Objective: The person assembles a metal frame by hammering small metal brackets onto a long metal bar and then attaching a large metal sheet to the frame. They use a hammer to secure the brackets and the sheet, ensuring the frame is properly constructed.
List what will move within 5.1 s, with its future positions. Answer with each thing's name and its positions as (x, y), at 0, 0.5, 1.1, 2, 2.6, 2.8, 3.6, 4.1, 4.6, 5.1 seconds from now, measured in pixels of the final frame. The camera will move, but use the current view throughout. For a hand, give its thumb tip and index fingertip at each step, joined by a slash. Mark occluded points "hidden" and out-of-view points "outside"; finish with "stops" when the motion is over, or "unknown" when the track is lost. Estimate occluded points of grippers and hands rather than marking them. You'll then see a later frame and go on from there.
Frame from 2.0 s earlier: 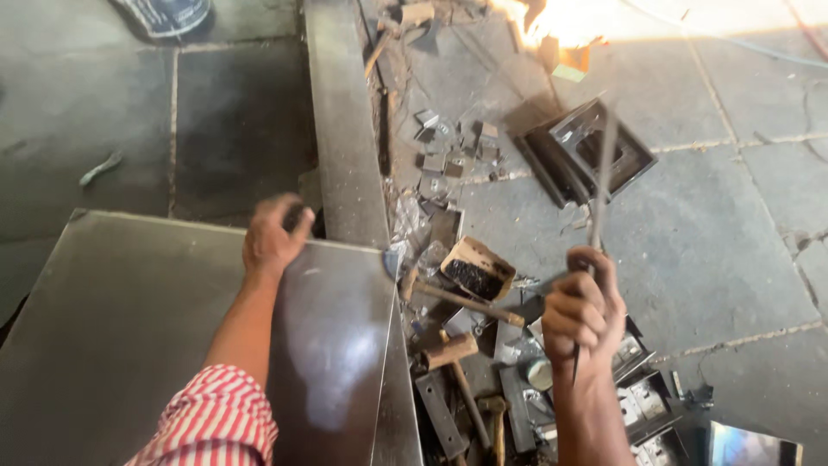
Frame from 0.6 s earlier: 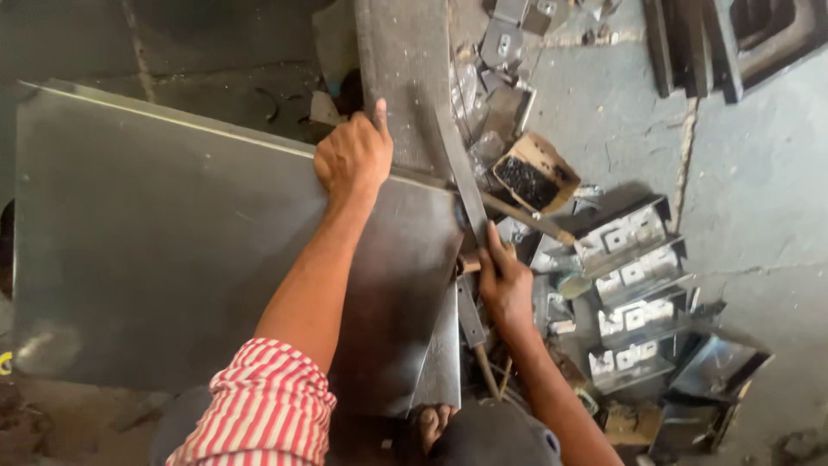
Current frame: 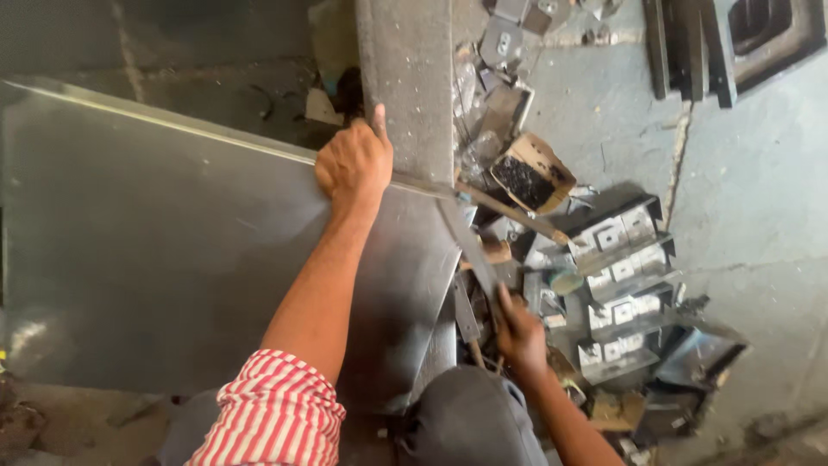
large rectangular sheet-metal panel: (222, 259) (222, 251) (230, 259) (235, 246) (255, 243) (274, 249) (250, 235) (266, 243) (259, 236) (236, 258)
long flat metal file: (475, 256) (470, 222) (473, 199) (520, 151) (511, 190) (456, 178) (486, 177) (451, 176) (446, 166) (562, 272)
left hand: (379, 100)/(365, 137) (382, 103)/(368, 143) (383, 107)/(368, 148) (376, 96)/(350, 83) (371, 95)/(331, 73) (365, 91)/(330, 74) (367, 97)/(323, 78) (360, 93)/(315, 74) (352, 94)/(310, 73) (356, 87)/(314, 69)
right hand: (492, 278)/(493, 253) (494, 270)/(494, 249) (499, 240)/(484, 231) (509, 215)/(510, 219) (590, 218)/(589, 214) (558, 219)/(553, 212) (566, 217)/(561, 209) (551, 216)/(547, 207) (549, 222)/(545, 215) (578, 335)/(596, 324)

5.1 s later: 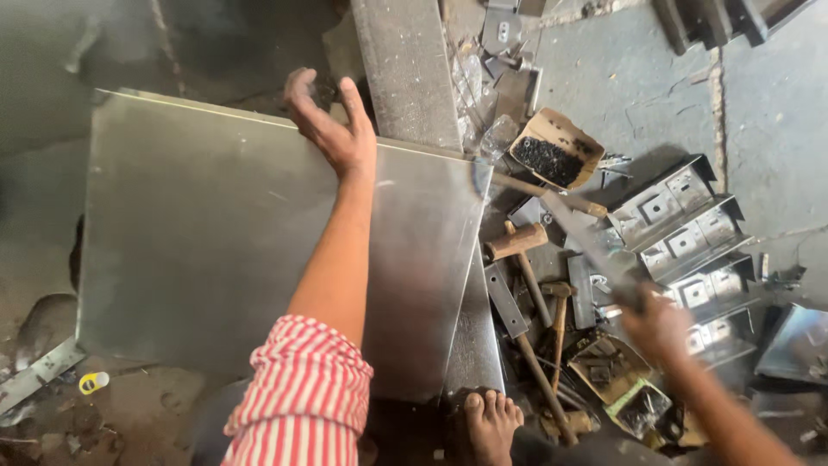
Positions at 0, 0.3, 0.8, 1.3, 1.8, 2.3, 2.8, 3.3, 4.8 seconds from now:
large rectangular sheet-metal panel: (274, 246) (286, 234) (295, 193) (319, 176) (312, 147) (314, 155) (315, 164) (308, 172) (319, 161)
long flat metal file: (589, 246) (554, 308) (563, 275) (542, 241) (520, 200) (536, 98) (518, 215) (526, 157) (529, 197)
left hand: (347, 91)/(313, 83) (235, 262)/(193, 291) (295, 298)/(326, 286) (470, 249)/(461, 179) (468, 208)/(459, 148) (468, 222)/(461, 166) (475, 220)/(465, 165) (471, 227)/(463, 171) (466, 226)/(465, 171)
right hand: (616, 306)/(635, 295) (565, 346)/(588, 338) (570, 323)/(575, 325) (540, 286)/(536, 288) (525, 241)/(537, 217) (529, 205)/(536, 188) (528, 232)/(533, 209) (536, 199)/(536, 191) (548, 196)/(532, 192)

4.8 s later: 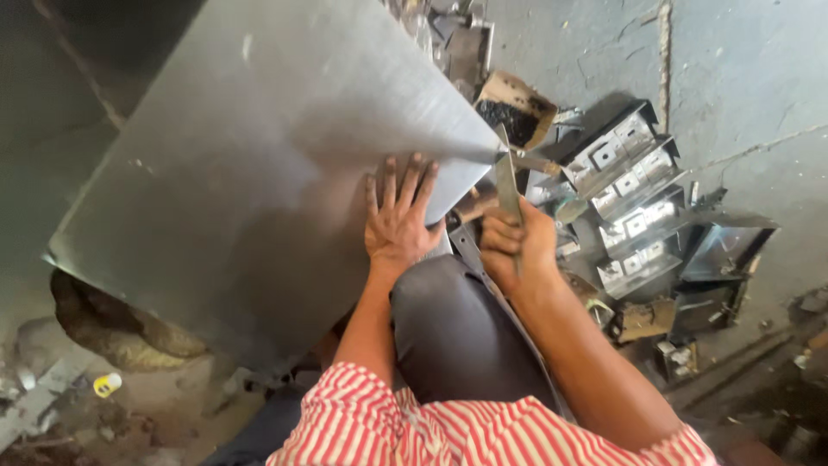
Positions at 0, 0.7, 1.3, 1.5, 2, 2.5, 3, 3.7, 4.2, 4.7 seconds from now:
large rectangular sheet-metal panel: (272, 168) (281, 173) (269, 158) (273, 168) (256, 190) (218, 225) (210, 238) (247, 207) (247, 220) (221, 226)
long flat metal file: (508, 181) (519, 136) (505, 107) (489, 136) (519, 241) hidden hidden hidden hidden hidden
flat rectangular steel block: (555, 236) (555, 236) (555, 236) (555, 236) (555, 236) (555, 236) (555, 236) (555, 236) (553, 176) (579, 210)
left hand: (444, 218)/(436, 162) (455, 213)/(436, 160) (446, 205)/(427, 155) (440, 201)/(422, 152) (373, 277)/(355, 267) (207, 372)/(205, 345) outside (309, 236)/(257, 196) (342, 224)/(319, 185) (517, 290)/(500, 236)
right hand: (528, 178)/(511, 177) (537, 163)/(513, 164) (494, 173)/(474, 197) (501, 153)/(483, 184) (491, 250)/(506, 233) (454, 285)/(419, 276) (515, 231)/(521, 247) (546, 209)/(556, 198) (536, 185)/(560, 170) (557, 209)/(584, 175)

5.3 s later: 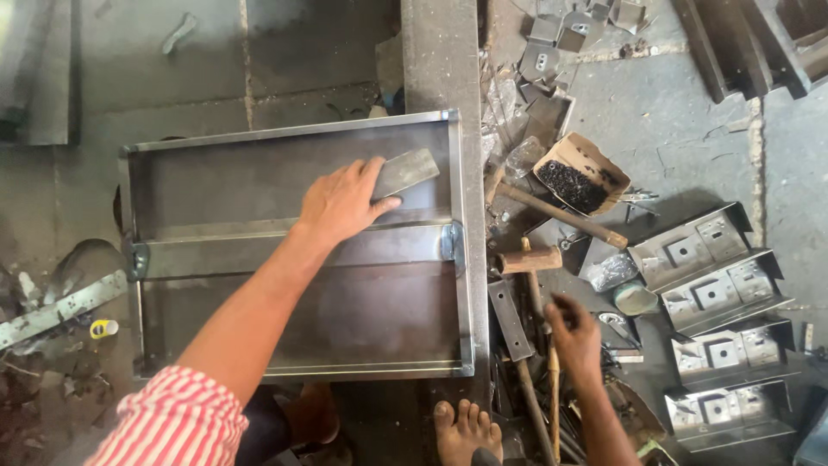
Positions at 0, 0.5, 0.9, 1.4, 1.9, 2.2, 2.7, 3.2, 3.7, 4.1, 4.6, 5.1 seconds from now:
flat rectangular steel block: (399, 175) (403, 174) (407, 169) (369, 157) stops
small hammer with light wooden handle: (554, 375) (554, 375) (554, 375) (541, 360) (574, 356) (580, 352) (580, 352) (580, 352) (567, 338) (553, 338) (548, 333) (539, 331)
small dark steel chisel: hidden hidden hidden hidden hidden hidden (561, 350) (508, 346) (380, 282) (357, 255) (336, 213) (354, 136)
left hand: (400, 204)/(380, 160) (412, 197)/(413, 158) (422, 194)/(423, 157) (413, 189)/(412, 153) (383, 251)/(382, 241) (386, 259)/(384, 251) (405, 269)/(406, 260) (522, 350)/(519, 321) (399, 288)/(394, 284) (381, 263)/(364, 260) (361, 217)/(334, 216) (365, 174)/(349, 125)
right hand: (544, 306)/(551, 293) (518, 352)/(524, 344) (524, 364)/(529, 358) (553, 356)/(558, 356) (552, 356)/(564, 349) (539, 356)/(548, 360) (567, 343)/(563, 339) (517, 356)/(522, 339) (547, 361)/(573, 348) (546, 354)/(558, 348) (547, 358)/(557, 352) (544, 355)/(552, 348)

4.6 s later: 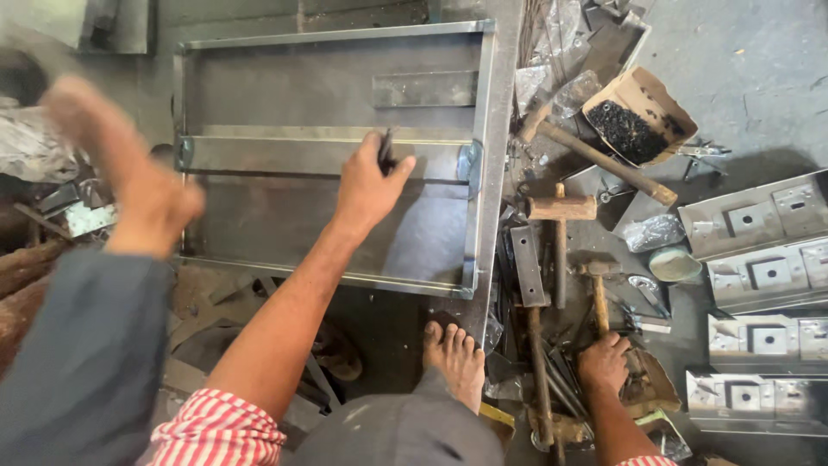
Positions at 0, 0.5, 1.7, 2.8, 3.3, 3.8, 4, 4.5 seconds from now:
small hammer with light wooden handle: (602, 317) (592, 313) (595, 323) (595, 285) (576, 224) (580, 212) (626, 173) (612, 165)
small dark steel chisel: (386, 150) (415, 75) (451, 35) (537, 56) (540, 61) (537, 65) (539, 64) (532, 76)
left hand: (410, 157)/(384, 154) (423, 118)/(412, 62) (468, 40)/(465, 20) (534, 72)/(535, 58) (529, 77)/(537, 61) (524, 76)/(532, 62) (526, 78)/(534, 65) (522, 80)/(530, 68)
right hand: (596, 343)/(609, 339) (593, 339)/(603, 333) (578, 341)/(594, 339) (572, 310)/(575, 308) (559, 261)/(557, 265) (566, 241)/(558, 249) (581, 217)/(568, 221) (611, 188)/(599, 212)

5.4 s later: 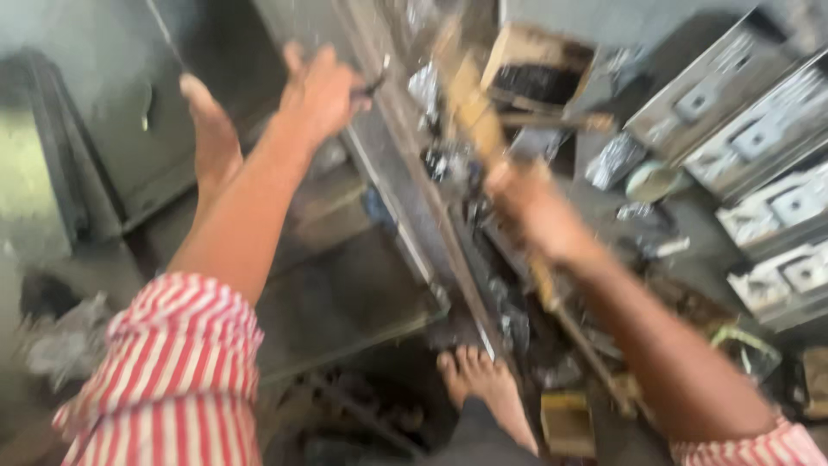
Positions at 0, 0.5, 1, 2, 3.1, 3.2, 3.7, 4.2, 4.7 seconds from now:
small hammer with light wooden handle: (481, 136) (620, 67) (707, 74) (470, 162) (513, 279) (512, 282) outside stops
small dark steel chisel: (370, 87) (365, 84) (355, 101) (366, 86) (449, 31) (459, 25) (338, 258) (320, 225) (272, 371)
left hand: (369, 97)/(368, 81) (365, 111)/(363, 97) (361, 118)/(359, 100) (357, 91)/(367, 83) (444, 80)/(439, 71) (470, 56)/(461, 43) (349, 236)/(347, 247) (321, 217)/(321, 216) (265, 347)/(267, 348)
right hand: (501, 162)/(503, 179) (597, 105)/(583, 137) (630, 100)/(594, 136) (475, 196)/(484, 210) (553, 295)/(563, 288) (555, 298)/(560, 289) (491, 189)/(492, 178) (504, 172)/(514, 158) (390, 36)/(376, 19)

